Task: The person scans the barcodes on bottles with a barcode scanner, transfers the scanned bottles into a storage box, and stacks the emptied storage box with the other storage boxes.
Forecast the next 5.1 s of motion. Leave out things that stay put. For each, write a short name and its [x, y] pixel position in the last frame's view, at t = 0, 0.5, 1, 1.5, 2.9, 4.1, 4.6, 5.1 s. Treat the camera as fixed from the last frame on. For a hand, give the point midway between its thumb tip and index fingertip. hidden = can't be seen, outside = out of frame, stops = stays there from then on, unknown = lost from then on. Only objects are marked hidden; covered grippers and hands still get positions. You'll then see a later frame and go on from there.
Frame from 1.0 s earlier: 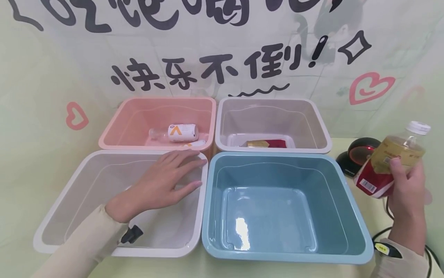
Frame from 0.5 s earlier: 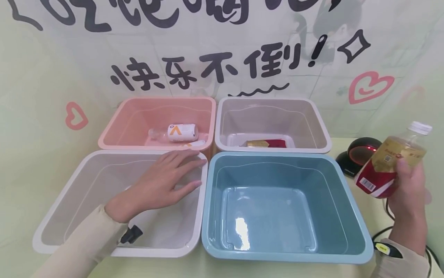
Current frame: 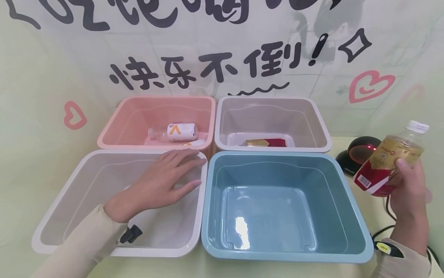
tea bottle with red and gold label: [388, 161] [389, 163] [389, 164] [389, 166] [386, 161] [383, 160] [380, 154] [370, 137]

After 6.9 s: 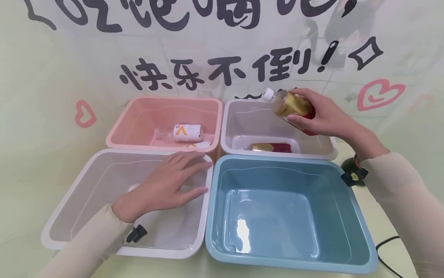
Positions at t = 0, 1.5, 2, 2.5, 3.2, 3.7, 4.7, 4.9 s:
tea bottle with red and gold label: [293, 109] [276, 142] stops
blue plastic storage box: [287, 212] [287, 212] [287, 212] [287, 212] [287, 212] [287, 212] [292, 213] [295, 215]
left hand: [202, 177] [203, 178] [203, 178] [203, 177] [204, 177] [203, 178] [207, 178] [211, 176]
right hand: [282, 107] [278, 125] [296, 139] [305, 152] [333, 174] [336, 186] [344, 196] [347, 198]

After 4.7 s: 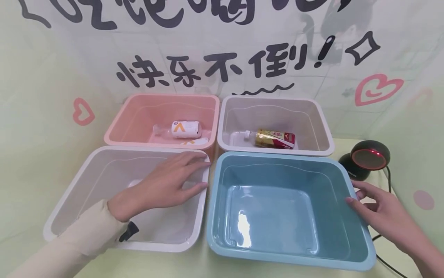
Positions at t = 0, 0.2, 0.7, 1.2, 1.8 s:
blue plastic storage box: [287, 209] [290, 211] [296, 214] [303, 216] [310, 220]
left hand: [203, 175] [207, 173] [220, 170] [230, 173] [234, 185]
right hand: [339, 192] [342, 194] [349, 197] [359, 199] [366, 201]

